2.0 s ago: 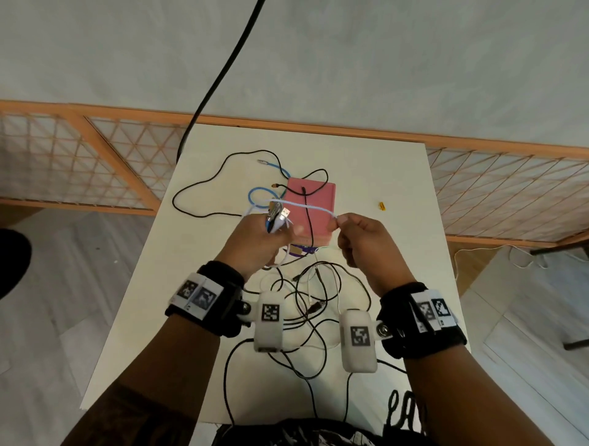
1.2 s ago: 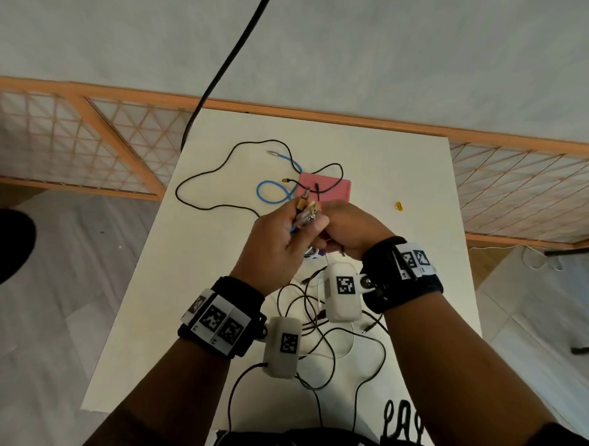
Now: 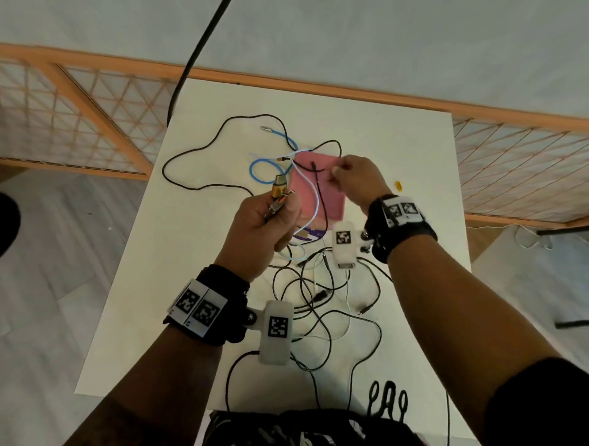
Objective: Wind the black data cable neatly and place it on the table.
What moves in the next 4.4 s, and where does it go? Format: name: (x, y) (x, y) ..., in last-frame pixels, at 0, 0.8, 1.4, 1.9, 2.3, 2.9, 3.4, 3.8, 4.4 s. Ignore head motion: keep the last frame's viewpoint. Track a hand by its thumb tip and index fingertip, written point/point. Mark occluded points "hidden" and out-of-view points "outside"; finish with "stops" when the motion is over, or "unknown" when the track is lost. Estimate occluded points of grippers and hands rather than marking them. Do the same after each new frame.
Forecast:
bundle of data cables: (278, 198) (281, 202) (316, 210) (276, 179) (318, 210) (278, 185) (241, 179) (277, 198) (257, 194)
white data cable: (314, 189) (322, 215) (309, 169) (324, 209) (307, 166) (322, 210) (317, 200) stops
black data cable: (318, 299) (321, 306) (331, 316) (324, 278) (352, 289) (323, 242) (299, 215) (316, 241) (283, 211)
left hand: (294, 195)/(280, 230) (300, 200)/(279, 235) (349, 216)/(332, 235) (296, 171)/(303, 198) (355, 229)/(322, 244) (314, 188)/(302, 208) (281, 174)/(272, 194) (314, 203)/(306, 225) (299, 194)/(295, 214)
right hand: (335, 172)/(326, 176) (325, 301)/(325, 297) (331, 229)/(341, 229) (325, 255)/(331, 292) (354, 227)/(343, 248) (324, 252)/(316, 274) (323, 255)/(325, 286) (320, 248)/(316, 280) (319, 262)/(315, 296)

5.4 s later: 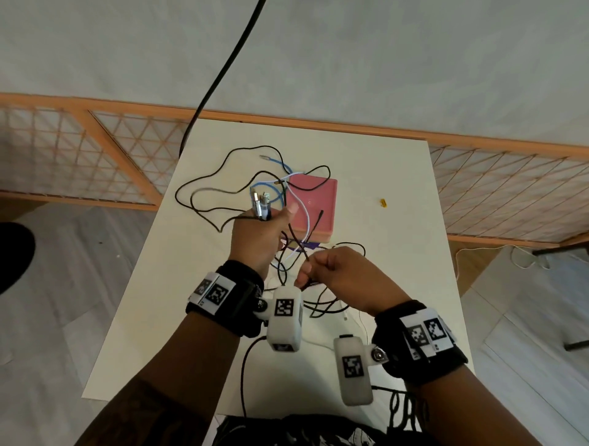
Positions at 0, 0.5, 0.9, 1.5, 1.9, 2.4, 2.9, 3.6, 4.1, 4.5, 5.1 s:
bundle of data cables: (262, 206) (291, 223) (268, 203) (278, 202) (294, 217) (254, 193) (287, 209) (254, 187) (291, 212) (322, 244) (220, 173)
white data cable: (304, 206) (300, 198) (304, 203) (305, 206) (300, 197) (305, 207) (309, 203) (310, 206) (302, 193) (294, 188) (292, 195)
black data cable: (230, 198) (255, 222) (233, 214) (222, 169) (263, 216) (291, 222) (313, 230) (302, 222) (250, 201) (259, 227) (303, 209)
left hand: (292, 204)/(271, 226) (322, 233)/(302, 250) (300, 211)/(281, 224) (296, 198)/(291, 229) (318, 222)/(304, 239) (285, 192)/(281, 211) (308, 208)/(297, 228) (271, 185)/(276, 203) (312, 214)/(295, 239) (333, 243)/(325, 248) (240, 165)/(249, 199)
right hand: (305, 264)/(300, 285) (310, 251)/(304, 265) (312, 287)/(315, 286) (315, 236)/(314, 264) (311, 239)/(308, 264) (314, 247)/(308, 266) (328, 236)/(322, 257) (334, 245)/(328, 267) (318, 249)/(321, 255) (270, 208)/(308, 231) (331, 210)/(332, 215)

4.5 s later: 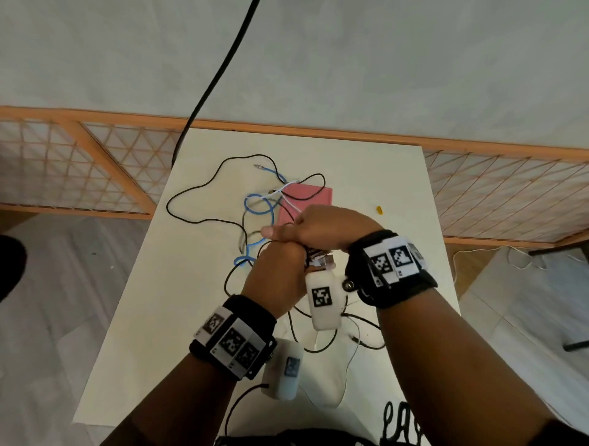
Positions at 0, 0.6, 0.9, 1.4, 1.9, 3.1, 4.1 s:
bundle of data cables: (318, 259) (209, 193) (245, 198) (265, 218) (278, 225) (297, 227) (287, 236)
black data cable: (253, 244) (298, 224) (280, 152) (282, 149) (254, 168) (244, 190) (237, 199)
black data cable: (333, 336) (333, 336) (333, 336) (333, 336) (330, 312) (311, 348) (334, 250)
left hand: (329, 259)/(321, 263) (231, 184)/(240, 219) (263, 193)/(256, 227) (281, 213)/(275, 239) (304, 232)/(283, 245) (309, 230)/(315, 252) (335, 254)/(299, 241)
right hand: (264, 225)/(303, 248) (327, 222)/(328, 227) (312, 144)/(309, 147) (312, 180)/(316, 170) (347, 288)/(351, 292) (317, 266)/(322, 273) (337, 257)/(325, 278)

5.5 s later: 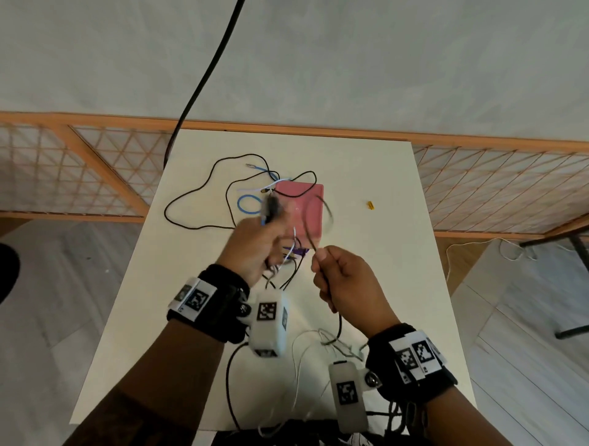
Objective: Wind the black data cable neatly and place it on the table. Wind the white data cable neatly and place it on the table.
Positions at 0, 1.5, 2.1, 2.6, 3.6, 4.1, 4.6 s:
bundle of data cables: (271, 209) (255, 200) (255, 203) (255, 212) (281, 214) (281, 213) (300, 208)
white data cable: hidden (291, 226) (289, 220) (277, 209) hidden hidden hidden
black data cable: (229, 189) (228, 192) (227, 185) (219, 174) (224, 193) (224, 192) (227, 189)
black data cable: (313, 239) (304, 235) (305, 164) (259, 151) (204, 212) stops
thin white data cable: (318, 349) (318, 349) (318, 349) (318, 349) (318, 349) (315, 332) (318, 286)
left hand: (296, 204)/(284, 230) (273, 201)/(272, 218) (272, 199)/(261, 231) (274, 214)/(259, 243) (305, 214)/(278, 247) (304, 214)/(275, 238) (321, 207)/(315, 237)
right hand: (321, 252)/(317, 277) (332, 256)/(326, 275) (331, 186)/(320, 190) (293, 165)/(292, 162) (323, 325)/(309, 322) (330, 321)/(322, 320) (320, 218)/(315, 239)

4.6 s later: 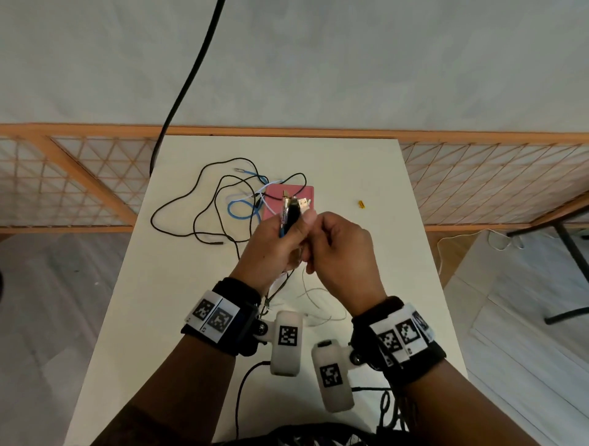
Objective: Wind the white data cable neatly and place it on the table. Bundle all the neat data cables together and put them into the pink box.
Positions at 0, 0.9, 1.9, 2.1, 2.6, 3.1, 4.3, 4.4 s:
bundle of data cables: (292, 214) (268, 174) (299, 213) (297, 220) (280, 174) (256, 135) (276, 225) (282, 226)
thin white data cable: (313, 299) (310, 333) (309, 347) (304, 353) hidden hidden hidden hidden
left hand: (312, 212)/(308, 242) (285, 166)/(287, 194) (303, 235)/(313, 236) (300, 244)/(306, 253) (307, 178)/(291, 205) (283, 102)/(257, 139) (273, 195)/(288, 219) (281, 196)/(302, 213)
right hand: (312, 223)/(309, 245) (327, 309)/(318, 313) (279, 221)/(275, 179) (279, 226)/(274, 210) (279, 245)/(273, 238) (266, 263)/(263, 281) (301, 233)/(294, 250) (294, 236)/(283, 240)

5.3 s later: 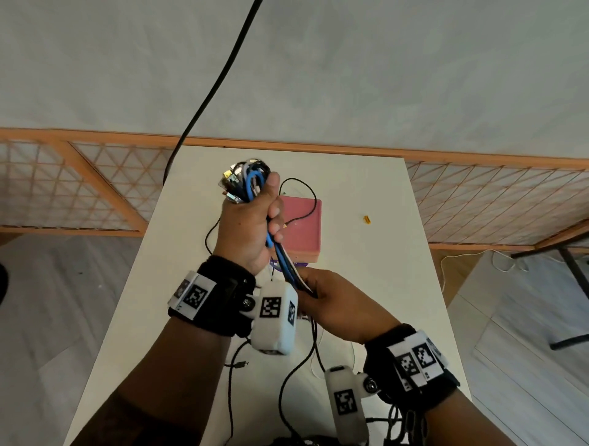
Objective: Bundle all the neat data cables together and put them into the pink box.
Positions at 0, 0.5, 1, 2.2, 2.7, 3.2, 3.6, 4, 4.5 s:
bundle of data cables: (256, 198) (223, 189) (246, 194) (297, 225) (264, 213) (267, 205) (246, 206) (298, 245) (292, 237)
left hand: (274, 177)/(269, 204) (246, 164)/(238, 181) (269, 178)/(261, 199) (327, 225)/(327, 223) (283, 198)/(278, 210) (291, 197)/(288, 209) (269, 197)/(264, 210) (309, 234)/(317, 248) (305, 221)/(310, 231)
right hand: (284, 289)/(289, 305) (308, 275)/(291, 300) (302, 279)/(304, 303) (311, 236)/(303, 228) (295, 284)/(301, 305) (295, 301)/(296, 268) (317, 284)/(331, 301) (326, 222)/(321, 238) (310, 237)/(309, 237)

